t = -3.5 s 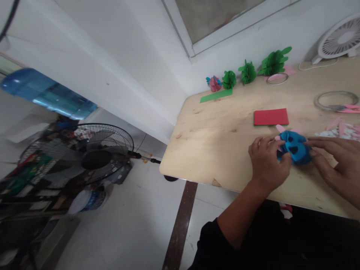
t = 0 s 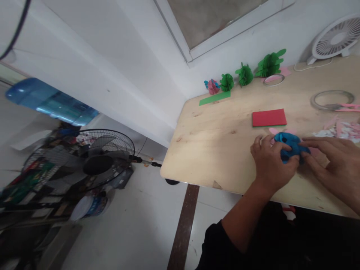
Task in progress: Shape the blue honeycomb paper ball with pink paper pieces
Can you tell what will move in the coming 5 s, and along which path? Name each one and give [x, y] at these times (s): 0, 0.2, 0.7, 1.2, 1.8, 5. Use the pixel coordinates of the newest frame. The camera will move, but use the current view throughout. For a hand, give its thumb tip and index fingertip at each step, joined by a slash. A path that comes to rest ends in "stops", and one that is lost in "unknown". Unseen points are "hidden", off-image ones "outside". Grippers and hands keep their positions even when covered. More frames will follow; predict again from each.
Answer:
left hand: [297, 156]/[290, 151] [297, 156]/[289, 151] [292, 155]/[290, 153] [290, 153]/[290, 155] [293, 152]/[298, 141] [280, 156]/[280, 150]
right hand: [304, 152]/[302, 145] [304, 152]/[302, 145] [305, 151]/[302, 144] [305, 151]/[303, 144] [304, 152]/[302, 144] [300, 154]/[301, 153]

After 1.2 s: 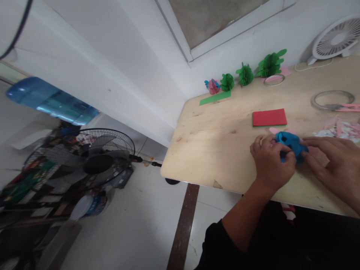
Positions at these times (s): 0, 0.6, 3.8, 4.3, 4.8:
left hand: [291, 153]/[290, 154] [293, 152]/[299, 141] [281, 155]/[281, 149] [283, 157]/[280, 150] [286, 156]/[282, 149]
right hand: [305, 151]/[303, 144] [304, 152]/[302, 144] [301, 154]/[302, 152] stops

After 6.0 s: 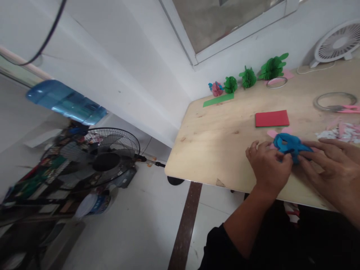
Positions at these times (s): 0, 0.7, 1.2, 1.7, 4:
blue honeycomb paper ball with pink pieces: [290, 148] [291, 147] [291, 150] [291, 152] [297, 158]
left hand: [289, 155]/[285, 161] [294, 153]/[294, 159] [294, 154]/[294, 160] [287, 153]/[290, 152] [287, 152]/[289, 153]

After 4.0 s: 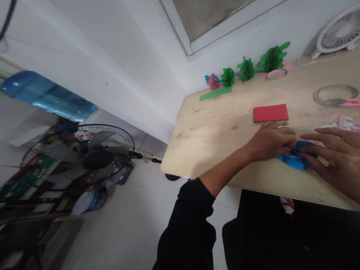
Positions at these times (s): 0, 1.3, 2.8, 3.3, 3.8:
left hand: [287, 148]/[288, 149] [292, 145]/[291, 150] [288, 148]/[291, 146] [272, 160]/[260, 148] [280, 161]/[261, 149]

